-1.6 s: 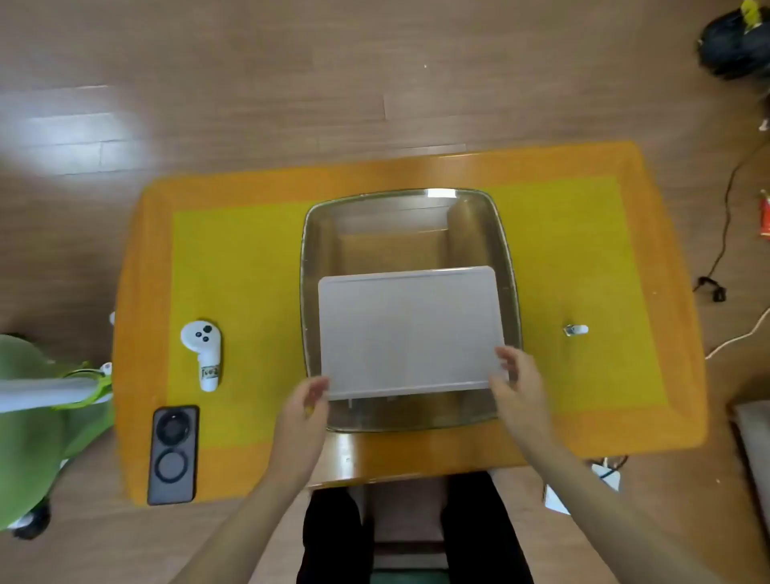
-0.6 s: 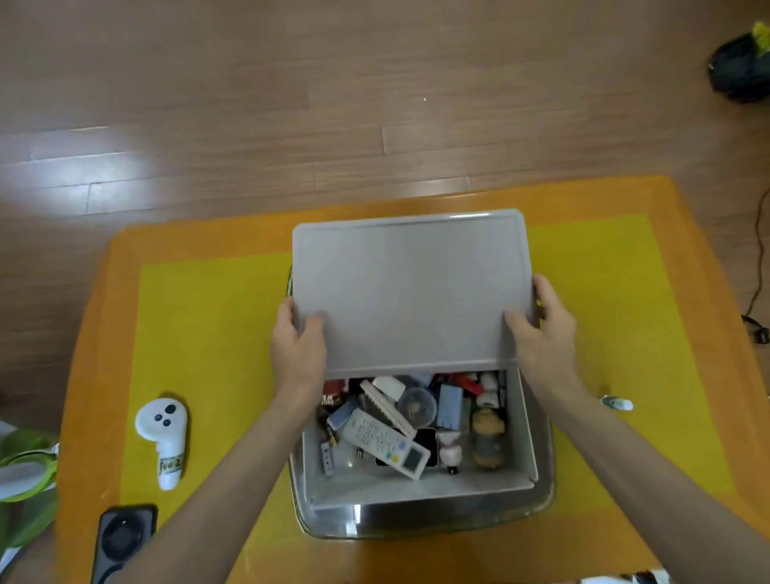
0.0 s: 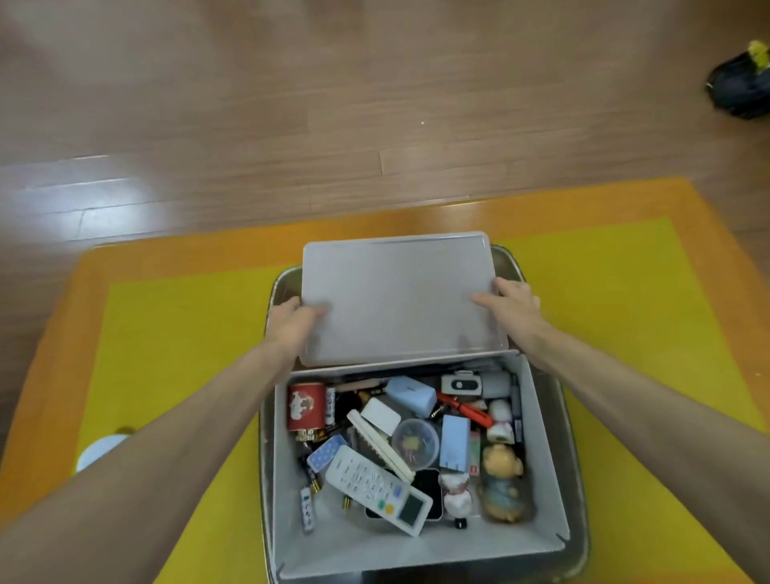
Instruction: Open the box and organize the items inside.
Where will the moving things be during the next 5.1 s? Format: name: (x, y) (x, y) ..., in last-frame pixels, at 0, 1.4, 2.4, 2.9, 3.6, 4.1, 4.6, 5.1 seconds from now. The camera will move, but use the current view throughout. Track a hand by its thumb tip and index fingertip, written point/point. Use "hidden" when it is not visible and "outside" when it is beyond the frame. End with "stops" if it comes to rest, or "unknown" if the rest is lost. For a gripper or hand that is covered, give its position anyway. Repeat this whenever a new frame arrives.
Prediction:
gray box lid: (401, 299) (399, 267) stops
small bottle with white cap: (658, 438) (658, 438) (602, 492) (494, 501) (482, 530) (484, 524) stops
left hand: (326, 308)/(314, 307) (400, 472)/(397, 452) (399, 500)/(411, 457) (401, 517)/(410, 453) (405, 505)/(409, 450) (405, 489)/(405, 439) (413, 462)/(423, 411) (425, 416)/(413, 391)
right hand: (473, 295)/(479, 303) (450, 475)/(448, 421) (596, 478)/(606, 474) (481, 510)/(486, 504) (467, 529)/(469, 522) (497, 419)/(486, 401) (480, 400)/(476, 375) (478, 401)/(476, 376)

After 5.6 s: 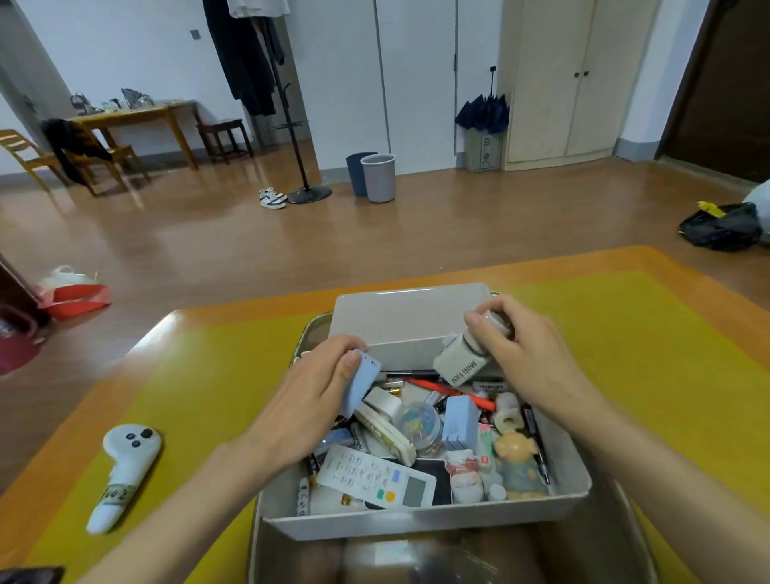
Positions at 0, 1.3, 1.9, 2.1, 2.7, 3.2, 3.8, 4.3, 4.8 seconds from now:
gray storage box: (421, 437) (412, 435) (433, 520) (440, 548) (449, 544) (445, 570) outside outside outside
white mini fan: (469, 352) (436, 470) outside outside outside stops
light blue charger block: (359, 380) hidden outside outside outside stops
cream calculator: (385, 432) (385, 432) (385, 432) (385, 432) (385, 432) (385, 432) (385, 432) (408, 578) (373, 529)
red pen: (451, 393) (451, 393) (451, 393) (451, 393) (451, 393) (451, 393) (451, 393) (451, 393) (463, 496)
left hand: (357, 350)/(370, 355) (421, 475)/(423, 451) outside/(433, 571) outside (306, 443)/(304, 409) (277, 511)/(281, 463) (307, 469)/(309, 417) outside/(447, 517) (383, 548)/(377, 520)
right hand: (470, 313)/(474, 322) (504, 425)/(498, 418) (536, 515)/(546, 512) (547, 549)/(560, 553) (590, 452)/(587, 435) (567, 433)/(547, 409) (546, 430)/(536, 389) (497, 485)/(490, 494) (499, 509)/(479, 493)

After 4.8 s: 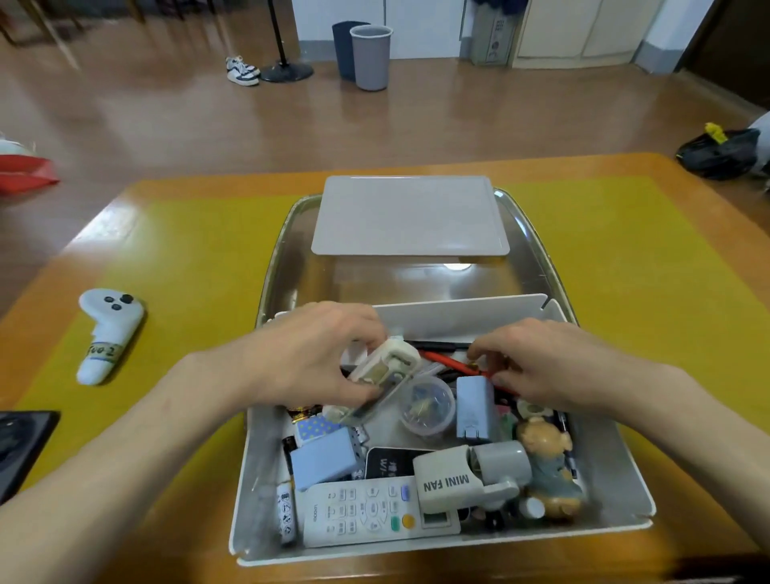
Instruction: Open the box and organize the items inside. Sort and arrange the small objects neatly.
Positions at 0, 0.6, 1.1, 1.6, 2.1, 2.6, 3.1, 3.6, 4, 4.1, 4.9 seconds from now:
white mini fan: (470, 476) (470, 476) (470, 476) (470, 476) (470, 476) (470, 476) (470, 476) (470, 476) (470, 476) (466, 479) (382, 400)
light blue charger block: (474, 407) (474, 407) (474, 407) (474, 407) (474, 407) (474, 407) (474, 407) (450, 404) (460, 421) stops
cream calculator: (373, 378) (335, 386) (347, 414) (343, 413) stops
red pen: (452, 362) (455, 335) (445, 423) (435, 444) (362, 380) (362, 429) (367, 470) stops
left hand: (381, 393)/(376, 372) (356, 379)/(348, 369) (393, 375)/(418, 349) (434, 432)/(447, 423) (402, 359)/(382, 359) (397, 425)/(370, 384) (387, 335)/(369, 346) (402, 354)/(396, 361) (435, 390)/(425, 382) (466, 452)/(458, 415) (391, 440)/(379, 391)
right hand: (485, 373)/(468, 360) (495, 306)/(483, 291) (482, 335)/(457, 331) (524, 369)/(499, 351) (495, 379)/(478, 363) (466, 390)/(476, 373) (441, 383)/(457, 391) (440, 423)/(452, 394) (491, 398)/(485, 379) (527, 408)/(513, 389) (458, 496)/(499, 447)

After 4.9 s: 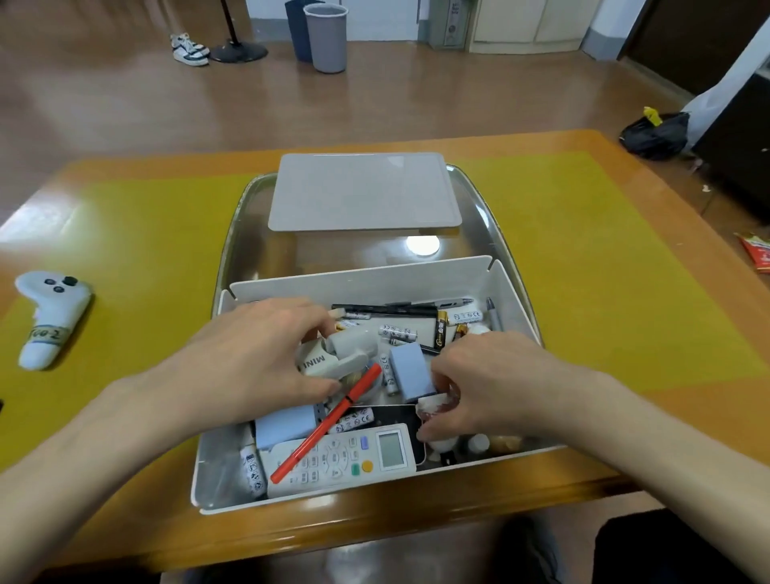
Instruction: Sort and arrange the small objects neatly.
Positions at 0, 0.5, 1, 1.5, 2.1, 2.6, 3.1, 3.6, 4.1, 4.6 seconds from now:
white mini fan: (337, 355) (379, 376) (401, 419) (433, 423) stops
white rabbit figurine with black hat: (438, 424) (459, 292) (479, 269) (571, 248) (569, 252) (502, 287) (479, 309) (501, 305) (556, 267) (557, 260)
white rabbit figurine: (473, 350) (473, 348) (473, 348) (485, 340) (450, 295) (408, 310) (406, 309) (379, 324) hidden hidden
bunch of black pens: (387, 309) (387, 309) (387, 309) (387, 309) (387, 309) (387, 309) (387, 309) (387, 309) (387, 309) (406, 313)
left hand: (346, 388)/(335, 348) (388, 417)/(385, 358) (400, 385)/(397, 354) (492, 350)/(482, 331) (451, 290)/(445, 284) (417, 336)/(434, 276) (416, 327)/(417, 301) (388, 328)/(393, 296) (480, 337)/(457, 313) (448, 331)/(448, 306)
right hand: (412, 438)/(450, 395) (450, 304)/(451, 291) (446, 270)/(460, 280) (540, 241)/(557, 258) (545, 246)/(558, 266) (472, 314)/(479, 281) (451, 320)/(477, 309) (480, 319)/(485, 299) (526, 278)/(541, 263) (529, 269)/(543, 256)

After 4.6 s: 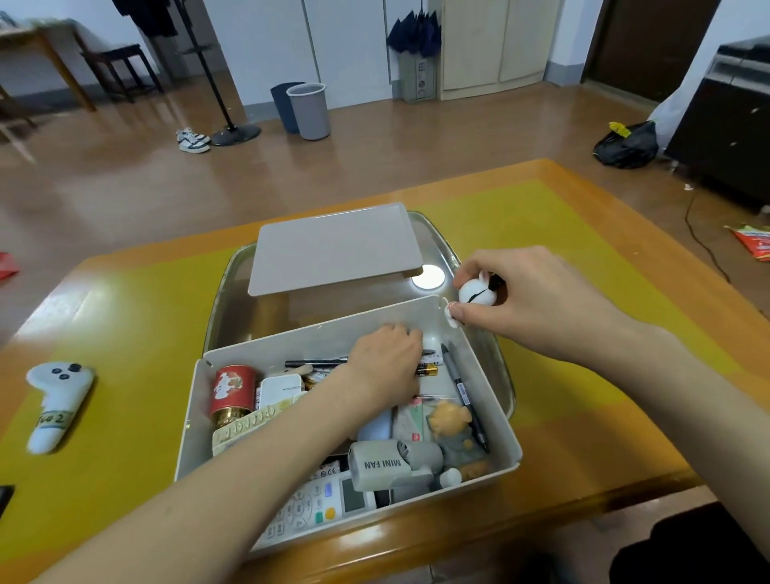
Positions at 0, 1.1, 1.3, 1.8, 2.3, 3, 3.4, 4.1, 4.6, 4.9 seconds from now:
white mini fan: (395, 464) (395, 464) (395, 464) (395, 464) (395, 464) (395, 464) (395, 464) (395, 464) (391, 463) (377, 402)
cream calculator: (255, 425) (255, 425) (255, 425) (255, 425) (255, 425) (255, 425) (255, 425) (255, 425) (278, 421) (267, 421)
white rabbit figurine with black hat: (473, 296) (430, 315) (411, 328) (408, 339) (410, 338) (424, 335) (426, 335) (425, 341) (416, 335) (416, 335)
white rabbit figurine: hidden (350, 378) (350, 378) (349, 375) (372, 362) (400, 347) (403, 343) (398, 340) stops
bunch of black pens: (343, 362) (315, 344) (289, 349) (269, 375) (253, 395) hidden hidden (330, 387) (316, 381) (316, 381)
left hand: (412, 369)/(410, 345) (319, 346)/(331, 350) (302, 351)/(307, 361) (353, 384)/(348, 379) (379, 367)/(378, 351) (394, 354)/(417, 326) (380, 352)/(415, 323) (323, 363)/(330, 358) (302, 439)/(307, 395) (292, 438)/(296, 400)
right hand: (451, 307)/(463, 293) (415, 322)/(417, 310) (409, 338)/(398, 321) (393, 353)/(414, 329) (433, 321)/(421, 323) (446, 298)/(441, 300) (432, 318)/(428, 321) (423, 330)/(413, 331) (390, 491)/(366, 447) (364, 432)/(380, 395)

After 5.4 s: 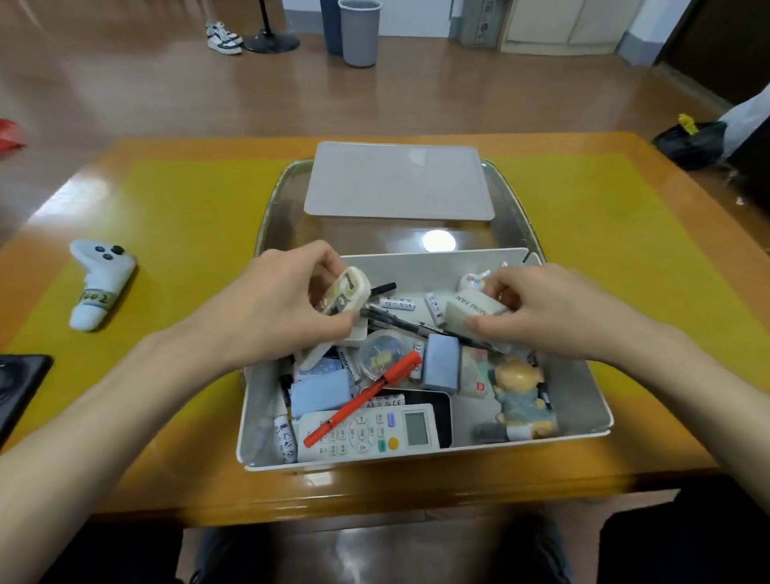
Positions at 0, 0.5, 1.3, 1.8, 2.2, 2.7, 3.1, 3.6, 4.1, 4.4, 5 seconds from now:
white mini fan: (484, 318) (460, 363) (476, 415) (464, 350) (514, 394) (510, 412) stops
cream calculator: (337, 307) (402, 326) (375, 360) stops
orange bear figurine in blue: (523, 396) (523, 396) (532, 396) (550, 295) (579, 277) (562, 288) (569, 273) (537, 271) (447, 292) (442, 298) (443, 303)
bunch of black pens: (391, 317) (391, 317) (391, 317) (391, 317) (391, 317) (391, 317) (368, 306) (341, 294) stops
left hand: (360, 321)/(348, 288) (432, 343)/(421, 319) (489, 437)/(484, 392) (481, 376)/(464, 346) (527, 413)/(520, 376) (507, 364)/(507, 345) (466, 327)/(455, 332) (455, 342)/(432, 346) (431, 327)/(423, 337) (454, 318)/(425, 311) (454, 328)/(440, 287)
right hand: (469, 326)/(494, 313) (443, 378)/(473, 356) (519, 401)/(498, 355) (545, 303)/(544, 263) (556, 265)/(581, 247) (549, 267)/(576, 272) (561, 259)/(586, 261) (529, 253)/(550, 260) (420, 297)/(463, 283) (451, 302)/(446, 285) (488, 357)/(471, 345)

